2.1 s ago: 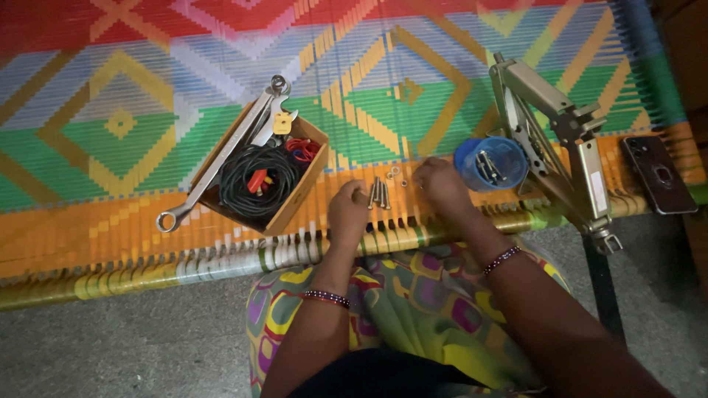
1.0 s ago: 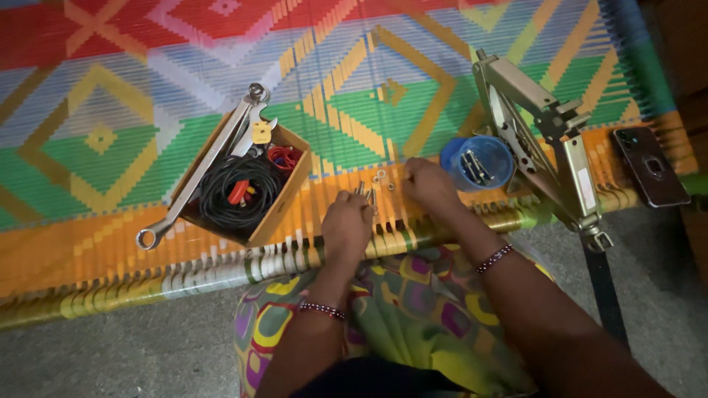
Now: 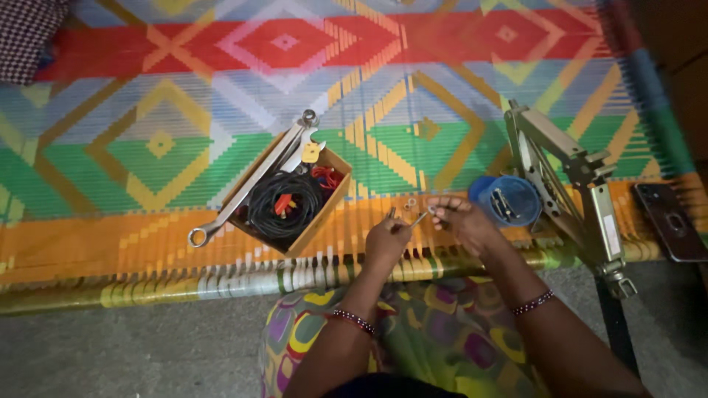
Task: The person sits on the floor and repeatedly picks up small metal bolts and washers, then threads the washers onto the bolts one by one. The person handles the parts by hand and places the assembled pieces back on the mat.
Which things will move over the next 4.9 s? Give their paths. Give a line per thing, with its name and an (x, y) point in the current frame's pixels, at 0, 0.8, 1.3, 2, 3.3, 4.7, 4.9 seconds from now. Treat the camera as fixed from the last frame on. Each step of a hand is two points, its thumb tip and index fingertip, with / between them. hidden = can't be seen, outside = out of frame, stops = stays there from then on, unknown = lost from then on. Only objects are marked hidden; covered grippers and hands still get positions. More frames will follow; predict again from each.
metal bolt: (419, 219) (423, 221) (421, 222) (424, 216) (381, 206) (411, 221) (410, 222)
small metal washer: (431, 209) (433, 214) (430, 216) (421, 219) hidden hidden hidden
small metal nut: (438, 218) (438, 218) (438, 218) (438, 218) (438, 218) (416, 216) (415, 217)
left hand: (410, 228)/(407, 226) (412, 227)/(413, 225) (410, 228)/(413, 226) (414, 225)/(414, 225) (392, 207)/(392, 204) (413, 225)/(411, 222) (413, 226)/(411, 225)
right hand: (440, 210)/(432, 204) (443, 218)/(437, 211) (438, 219)/(430, 211) (431, 220)/(424, 214) (448, 208)/(446, 205) (420, 218)/(417, 212) (419, 218)/(416, 213)

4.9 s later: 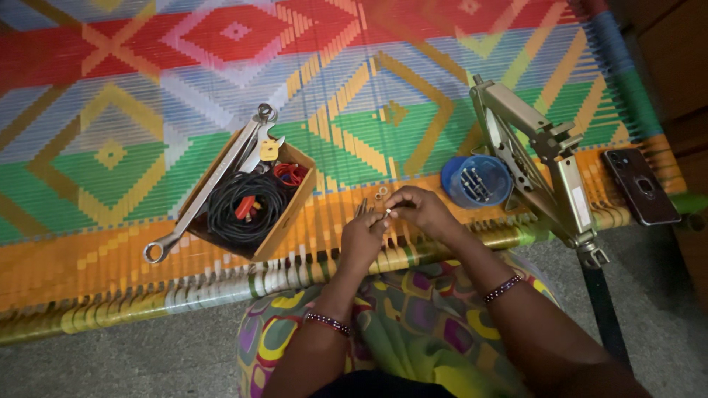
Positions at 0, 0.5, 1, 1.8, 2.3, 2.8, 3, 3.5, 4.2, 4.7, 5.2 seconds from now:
metal bolt: (385, 216) (385, 220) (397, 226) (380, 219) (380, 218) (380, 217) (380, 215) (380, 215) (383, 215) (383, 213) (392, 220)
left hand: (387, 221)/(385, 219) (386, 222)/(385, 225) (398, 229)/(396, 223) (392, 226)/(382, 218) (387, 222)/(376, 220) (385, 222)/(383, 220) (388, 218)/(382, 211) (388, 220)/(382, 217) stops
right hand: (392, 212)/(389, 207) (389, 215)/(392, 213) (390, 205)/(406, 213) (388, 216)/(389, 212) (385, 214)/(389, 210) (386, 214)/(387, 209) (385, 216)/(386, 210) (386, 216)/(386, 212) (390, 215)/(389, 211) (388, 215)/(388, 211) (397, 212)/(395, 213)

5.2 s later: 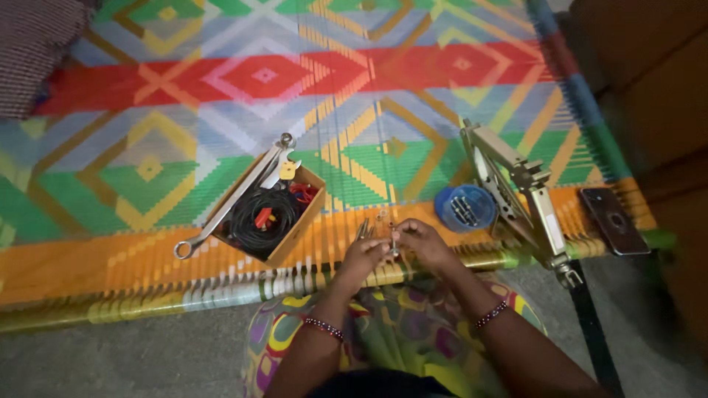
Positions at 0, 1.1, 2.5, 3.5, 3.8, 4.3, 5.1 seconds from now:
metal bolt: (393, 242) (416, 346) (405, 343) (404, 329) (395, 327) (392, 326) (408, 331)
small metal washer: (394, 252) hidden (405, 359) hidden hidden hidden (409, 342)
small metal nut: (392, 230) (418, 340) (403, 336) (404, 329) (395, 326) (392, 324) (408, 325)
left hand: (386, 246)/(392, 243) (412, 354)/(421, 346) (403, 344)/(410, 344) (405, 339)/(409, 338) (395, 332)/(400, 328) (394, 331)/(398, 327) (386, 332)/(388, 314)
right hand: (397, 235)/(396, 236) (424, 356)/(421, 347) (417, 338)/(401, 325) (420, 326)/(403, 318) (421, 327)/(404, 321) (416, 331)/(402, 319) (413, 326)/(405, 324)

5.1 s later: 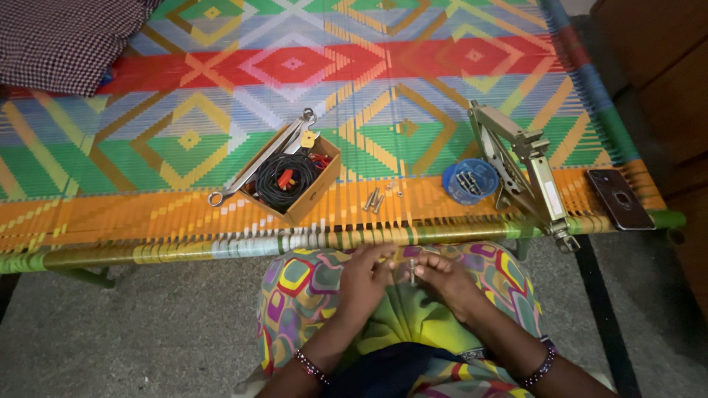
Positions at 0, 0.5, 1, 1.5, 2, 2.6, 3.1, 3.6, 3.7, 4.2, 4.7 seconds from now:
small metal nut: (413, 266) (410, 270) (407, 273) (404, 277) (402, 275) (399, 276) (400, 273) (400, 270) stops
left hand: (392, 261)/(394, 246) (399, 268)/(392, 267) (402, 276)/(405, 264) (396, 270)/(395, 267) (394, 267)/(392, 265) (392, 267)/(391, 263) (385, 265)/(385, 263) (389, 262)/(389, 262) (389, 261)/(389, 259) (394, 271)/(396, 262) (392, 268)/(390, 265)

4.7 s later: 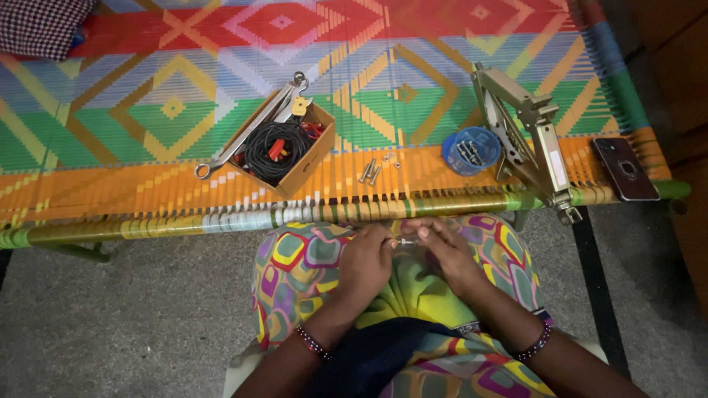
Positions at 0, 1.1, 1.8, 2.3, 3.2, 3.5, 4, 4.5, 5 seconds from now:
right hand: (426, 232)/(413, 229) (433, 224)/(416, 222) (424, 230)/(409, 227) (425, 229)/(411, 227) (422, 236)/(411, 235) (418, 234)/(408, 233) (420, 230)/(405, 230) (421, 231)/(407, 227) (410, 243)/(404, 239)

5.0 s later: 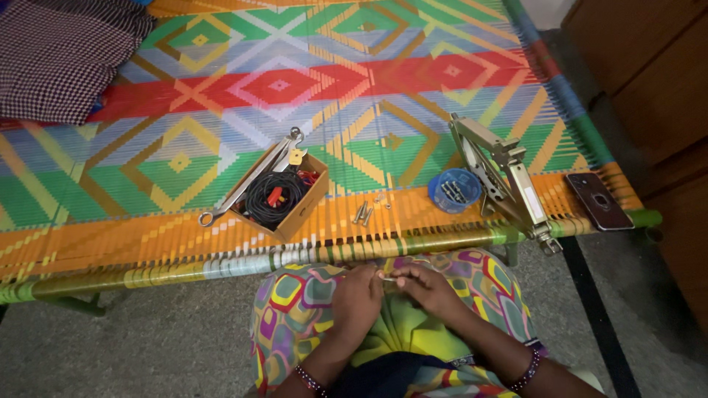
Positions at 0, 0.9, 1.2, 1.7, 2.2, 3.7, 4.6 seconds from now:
metal bolt: (391, 279) (462, 205) (468, 199) hidden hidden hidden hidden
left hand: (379, 274)/(374, 269) (382, 244)/(379, 242) (365, 234)/(364, 230) (363, 227)/(364, 228) (359, 231)/(361, 233) (383, 267)/(371, 244) (391, 258)/(372, 246)
right hand: (401, 281)/(396, 277) (468, 212)/(466, 214) (471, 199)/(477, 196) (463, 205)/(468, 203) (409, 205)/(407, 199) (403, 226)/(404, 226) (388, 232)/(387, 229)

